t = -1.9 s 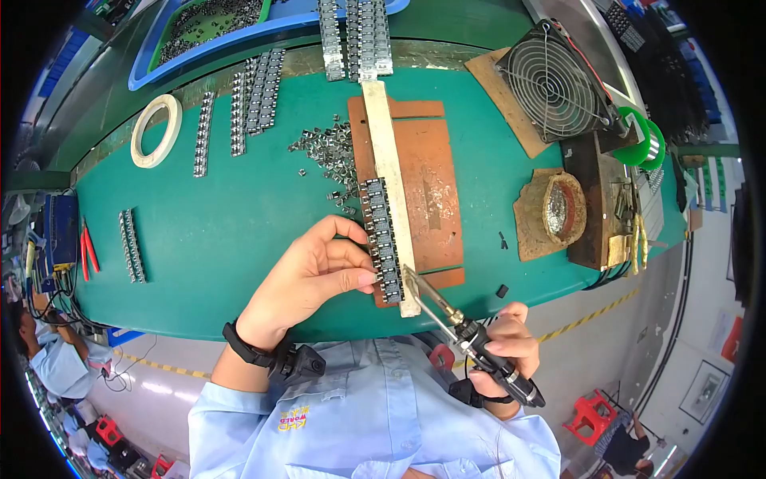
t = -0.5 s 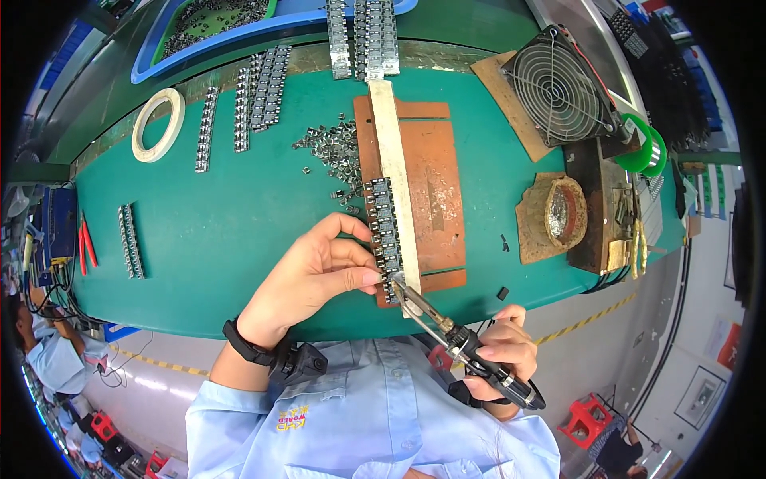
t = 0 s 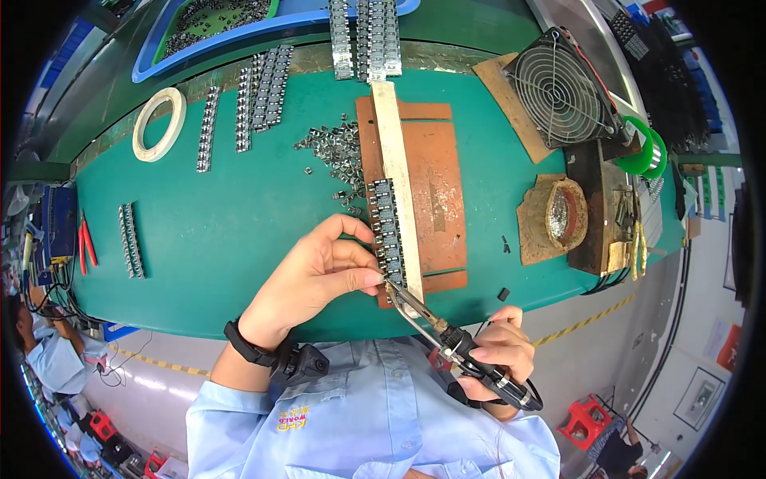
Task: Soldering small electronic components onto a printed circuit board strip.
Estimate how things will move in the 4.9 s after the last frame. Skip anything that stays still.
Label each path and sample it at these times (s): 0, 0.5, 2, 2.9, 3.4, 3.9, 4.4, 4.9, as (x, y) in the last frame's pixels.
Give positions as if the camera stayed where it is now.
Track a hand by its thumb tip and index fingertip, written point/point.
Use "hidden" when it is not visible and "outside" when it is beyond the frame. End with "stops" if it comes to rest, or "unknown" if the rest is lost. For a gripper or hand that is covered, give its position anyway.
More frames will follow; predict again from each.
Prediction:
black soldering iron with solder feed tube: (455, 342) (543, 308) (491, 271) (489, 270) (488, 277) (469, 350) (468, 346) hidden
right hand: (452, 375)/(479, 352) (500, 345)/(534, 331) (473, 307)/(506, 284) (470, 309)/(505, 285) (473, 322)/(504, 293) (464, 385)/(492, 357) (464, 381)/(491, 354) unknown

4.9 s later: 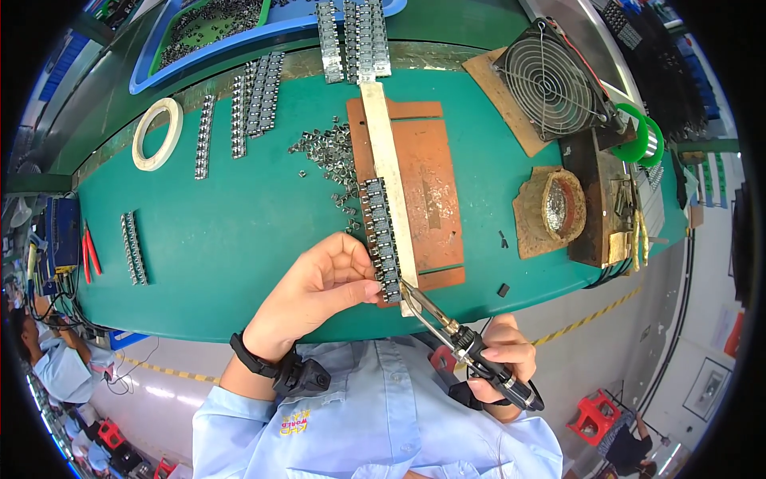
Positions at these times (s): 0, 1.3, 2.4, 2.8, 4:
black soldering iron with solder feed tube: hidden (453, 347) (455, 349) (451, 350) (503, 269)

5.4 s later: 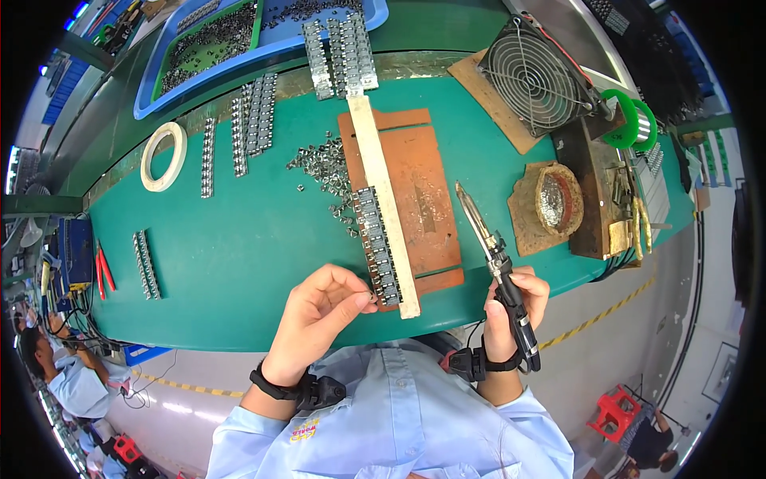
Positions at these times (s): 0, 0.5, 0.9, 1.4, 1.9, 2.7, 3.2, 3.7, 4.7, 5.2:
black soldering iron with solder feed tube: (500, 266) (502, 267) (502, 268) (501, 269) (472, 353) (457, 357) (466, 355) (460, 359) (563, 295) (489, 294)
left hand: (364, 297)/(363, 292) (373, 302)/(370, 297) (373, 305)/(371, 300) (373, 301)/(370, 297) (375, 307)/(371, 299) (376, 304)/(373, 299) (376, 303)/(373, 298) (376, 304)/(373, 299) (378, 302)/(374, 299) (368, 280)/(374, 280)

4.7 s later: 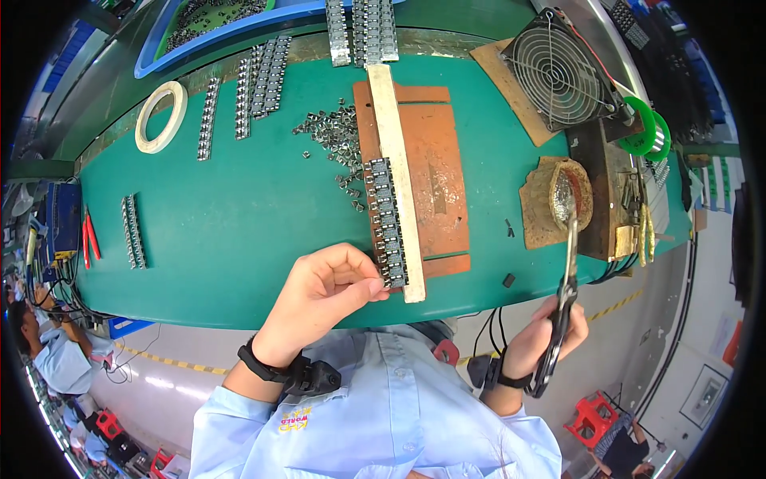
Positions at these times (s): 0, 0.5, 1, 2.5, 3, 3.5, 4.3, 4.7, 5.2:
black soldering iron with solder feed tube: (566, 293) (494, 285) (460, 248) (470, 248) (470, 244) (463, 248) (440, 257) (437, 255) (485, 271)
circuit board strip with connectors: (387, 223) (387, 220) (400, 210) (405, 198) (406, 197) (394, 212) (384, 220) stops
left hand: (380, 285)/(375, 282) (371, 260)/(377, 261) (396, 284)/(396, 269) (410, 266)/(403, 250) (410, 268)/(401, 253) (400, 281)/(391, 274) (384, 264)/(379, 250) (386, 266)/(380, 253) (372, 253)/(379, 254)
right hand: (536, 334)/(561, 314) (470, 326)/(505, 305) (414, 287)/(445, 281) (435, 280)/(462, 274) (434, 278)/(460, 274) (429, 283)/(453, 277) (406, 285)/(421, 287) (397, 292)/(413, 285) (441, 326)/(476, 295)

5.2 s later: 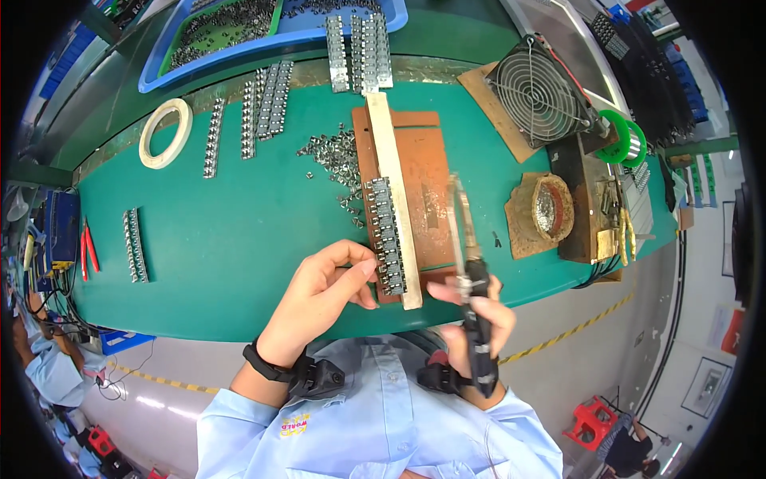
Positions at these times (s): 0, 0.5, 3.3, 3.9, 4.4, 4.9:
black soldering iron with solder feed tube: (475, 278) (461, 335) (451, 335) (478, 324) (472, 326) (452, 323)
right hand: (438, 330)/(468, 300) (457, 374)/(474, 341) (451, 371)/(466, 339) (467, 368)/(488, 326) (464, 367)/(482, 329) (451, 359)/(464, 326)

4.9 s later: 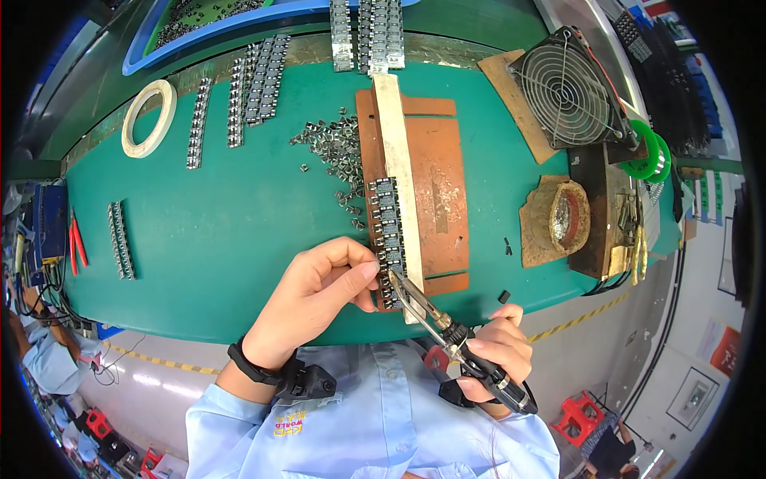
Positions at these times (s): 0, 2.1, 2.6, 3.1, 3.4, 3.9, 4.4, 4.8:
black soldering iron with solder feed tube: (456, 339) (453, 338) (505, 328) (551, 294) (550, 292) (457, 342) (450, 338) (449, 338)
right hand: (452, 376)/(469, 343) (450, 374)/(465, 343) (475, 370)/(504, 341) (523, 322)/(556, 303) (521, 316)/(553, 301) (453, 378)/(472, 349) (448, 375)/(466, 344) (448, 376)/(467, 346)

